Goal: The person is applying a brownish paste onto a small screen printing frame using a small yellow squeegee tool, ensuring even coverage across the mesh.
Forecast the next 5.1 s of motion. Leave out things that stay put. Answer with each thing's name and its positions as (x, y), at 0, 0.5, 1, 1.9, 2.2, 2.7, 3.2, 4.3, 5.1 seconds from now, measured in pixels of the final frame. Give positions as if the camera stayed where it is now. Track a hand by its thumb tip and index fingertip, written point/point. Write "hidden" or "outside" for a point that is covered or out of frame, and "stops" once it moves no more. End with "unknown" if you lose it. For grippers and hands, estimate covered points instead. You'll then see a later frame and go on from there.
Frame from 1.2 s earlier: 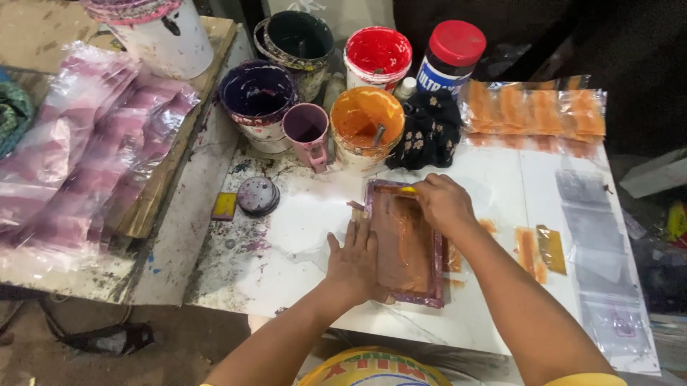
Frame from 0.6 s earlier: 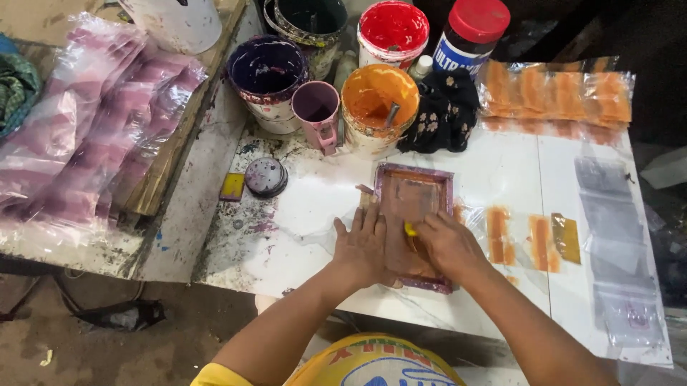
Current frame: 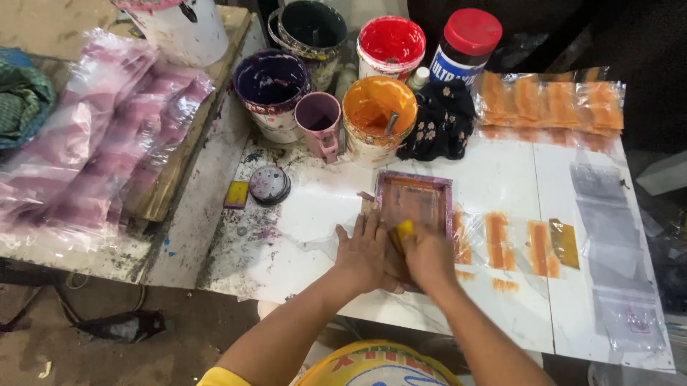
small yellow squeegee: (405, 231) (412, 201) (407, 190) (404, 230) (405, 208) (412, 189) (415, 247) (413, 203) (398, 269)
right hand: (403, 240)/(406, 233) (416, 211)/(422, 209) (412, 193)/(415, 193) (400, 243)/(404, 238) (410, 213)/(415, 213) (418, 191)/(423, 194) (423, 255)/(424, 258) (420, 206)/(420, 211) (405, 265)/(401, 265)

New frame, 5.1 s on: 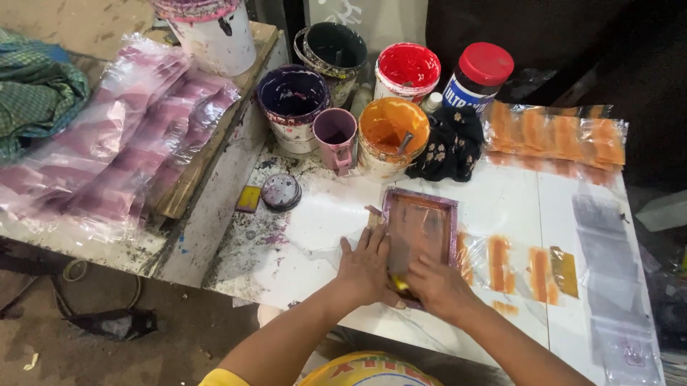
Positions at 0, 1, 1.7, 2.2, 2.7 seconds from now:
small yellow squeegee: (400, 283) (422, 208) (420, 271) (417, 246) (427, 217)
right hand: (408, 280)/(404, 280) (427, 215)/(428, 211) (438, 276)/(421, 268) (418, 252)/(422, 249) (433, 225)/(433, 223)

